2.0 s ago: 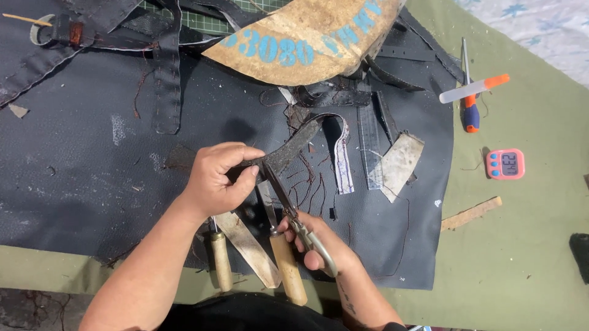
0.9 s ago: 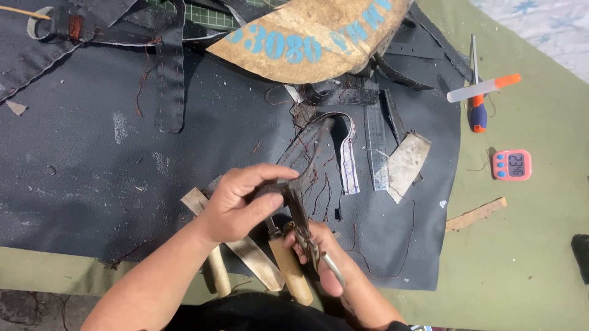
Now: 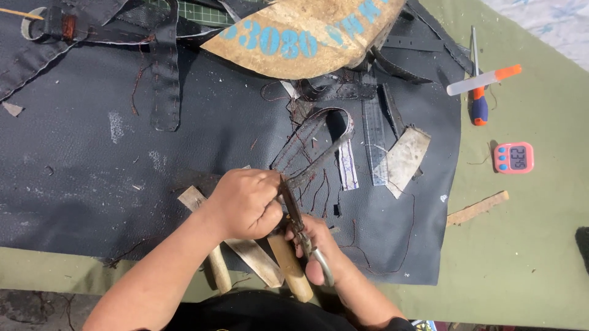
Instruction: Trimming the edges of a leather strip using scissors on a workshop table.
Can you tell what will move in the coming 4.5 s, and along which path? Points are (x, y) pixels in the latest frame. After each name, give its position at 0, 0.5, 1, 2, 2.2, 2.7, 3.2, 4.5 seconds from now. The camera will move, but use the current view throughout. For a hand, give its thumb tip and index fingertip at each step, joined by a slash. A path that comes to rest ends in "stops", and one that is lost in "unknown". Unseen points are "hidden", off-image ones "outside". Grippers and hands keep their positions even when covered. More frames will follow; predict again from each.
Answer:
brown leather strip with dark back: (281, 182) (281, 183) (290, 189) (248, 162) (248, 164) (246, 168) (249, 169) (248, 164)
left hand: (272, 198)/(262, 202) (271, 194)/(263, 192) (283, 199)/(275, 200) (262, 159)/(269, 157) (263, 164)/(269, 161) (260, 164)/(266, 160) (263, 167)/(266, 170) (266, 168)/(271, 159)
right hand: (322, 272)/(290, 241) (326, 272)/(282, 238) (313, 262)/(289, 227) (317, 266)/(286, 231) (319, 262)/(288, 234) (324, 265)/(288, 235) (310, 252)/(285, 233) (332, 258)/(290, 234)

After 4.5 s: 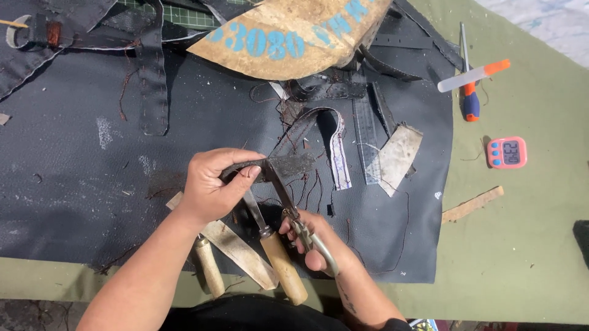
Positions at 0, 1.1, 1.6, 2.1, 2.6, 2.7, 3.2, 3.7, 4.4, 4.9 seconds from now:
brown leather strip with dark back: (239, 165) (248, 168) (248, 165) (294, 192) (276, 168) (281, 183) (263, 152) (256, 137) (294, 150) (295, 159)
large metal scissors: (294, 218) (330, 205) (299, 188) (322, 182) stops
left hand: (258, 168)/(262, 159) (264, 166)/(271, 166) (254, 159)/(258, 157) (288, 193)/(294, 196) (264, 168)/(274, 167) (275, 181)/(284, 181) (244, 146)/(257, 146) (244, 145)/(237, 136) (288, 190)/(288, 180) (289, 199)/(298, 202)
right hand: (325, 257)/(285, 234) (337, 251)/(305, 218) (302, 196)/(314, 181) (302, 203)/(298, 197) (298, 235)/(301, 230) (315, 208)/(312, 192) (332, 198)/(339, 187) (325, 198)/(331, 190) (298, 217)/(301, 212) (300, 210)/(310, 197)

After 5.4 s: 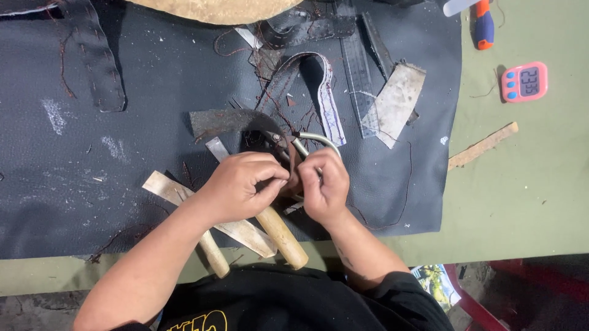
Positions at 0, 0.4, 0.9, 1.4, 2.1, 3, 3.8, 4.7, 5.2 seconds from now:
brown leather strip with dark back: (278, 131) (277, 132) (276, 130) (301, 123) (259, 149) (282, 138) (191, 84) (231, 105) (230, 121)
large metal scissors: (294, 144) (294, 144) (294, 144) (294, 144) (294, 144) (294, 144) (279, 150) (276, 189) (257, 201)
left hand: (280, 177)/(287, 183) (266, 167)/(271, 164) (267, 173)/(264, 167) (277, 168)/(279, 161) (259, 141)/(261, 128) (276, 166)/(280, 163) (209, 122)/(207, 103) (218, 122)/(221, 115) (221, 136)/(230, 116)
right hand: (307, 164)/(299, 170) (276, 200)/(289, 180) (284, 178)/(289, 182) (309, 167)/(307, 157) (278, 188)/(294, 197) (285, 178)/(285, 163) (290, 164)/(304, 138) (299, 227)/(288, 184) (315, 236)/(277, 194)

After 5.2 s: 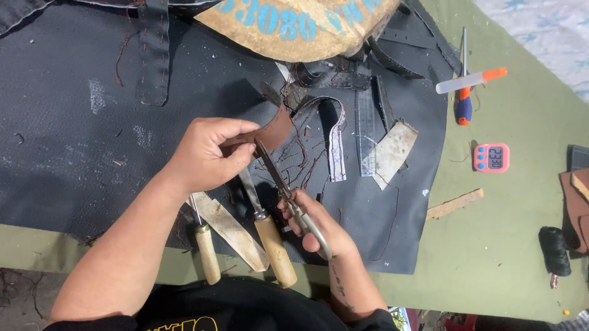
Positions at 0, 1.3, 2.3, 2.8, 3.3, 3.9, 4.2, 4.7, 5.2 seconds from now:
brown leather strip with dark back: (265, 134) (268, 154) (272, 142) (253, 148) (255, 130) (258, 131) (257, 133) (269, 144) (272, 141)
large metal scissors: (291, 202) (291, 207) (323, 181) (304, 190) (295, 199) (294, 197) (292, 198) (300, 202) (383, 196)
left hand: (254, 145)/(266, 130) (268, 169)/(271, 173) (273, 154)/(275, 131) (232, 132)/(243, 133) (255, 130)/(247, 124) (259, 137)/(249, 128) (257, 141)/(248, 128) (273, 153)/(273, 135) (271, 145)/(275, 133)
right hand: (318, 250)/(281, 209) (306, 236)/(279, 216) (310, 212)/(311, 186) (304, 225)/(287, 201) (324, 239)/(272, 212) (323, 242)/(271, 211) (325, 246)/(270, 209) (322, 241)/(277, 207) (404, 240)/(349, 193)

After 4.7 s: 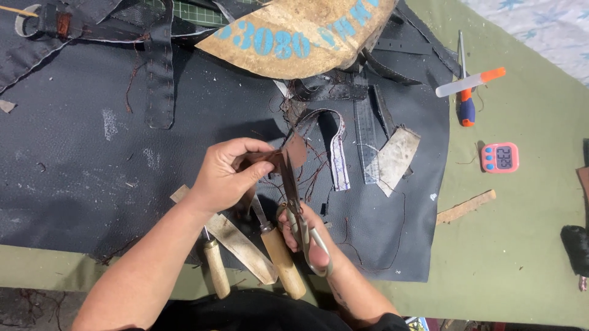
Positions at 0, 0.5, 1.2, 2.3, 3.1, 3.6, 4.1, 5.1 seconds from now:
brown leather strip with dark back: (267, 158) (270, 155) (258, 156) (256, 156) (257, 155) (274, 170) (258, 153) (267, 197)
large metal scissors: (296, 213) (379, 202) (295, 215) (290, 220) (289, 217) (299, 216) (326, 195) (293, 192)
left hand: (271, 167)/(271, 150) (270, 159)/(273, 147) (256, 145)/(242, 142) (265, 162)/(257, 149) (260, 160)/(257, 150) (281, 180)/(285, 164) (272, 162)/(270, 151) (280, 172)/(278, 180)
right hand: (324, 251)/(280, 218) (405, 246)/(348, 202) (324, 254)/(281, 226) (322, 254)/(278, 228) (326, 250)/(278, 229) (334, 255)/(283, 230) (319, 220)/(308, 203) (277, 209)/(293, 197)

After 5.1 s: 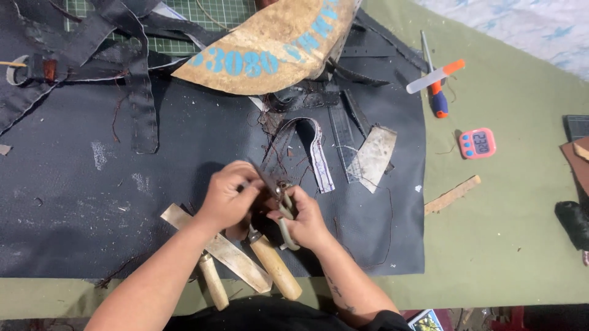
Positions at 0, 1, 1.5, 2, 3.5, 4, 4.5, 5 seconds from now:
brown leather strip with dark back: (252, 204) (213, 178) (206, 159) (209, 161) (209, 173) (243, 199) (234, 217) (224, 205)
large metal scissors: (280, 198) (283, 186) (271, 189) (274, 189) (294, 185) (292, 185) (287, 187) (276, 194)
left hand: (262, 179)/(261, 187) (259, 194)/(265, 186) (235, 182)/(238, 179) (237, 193)/(237, 186) (259, 193)/(259, 192) (239, 193)/(242, 192) (240, 217)/(230, 217) (224, 202)/(222, 200)
right hand: (266, 216)/(281, 202) (271, 205)/(278, 190) (269, 207)/(275, 190) (269, 209)/(275, 192) (281, 205)/(288, 193) (280, 205)/(287, 193) (277, 211)/(288, 202) (270, 214)/(279, 202)

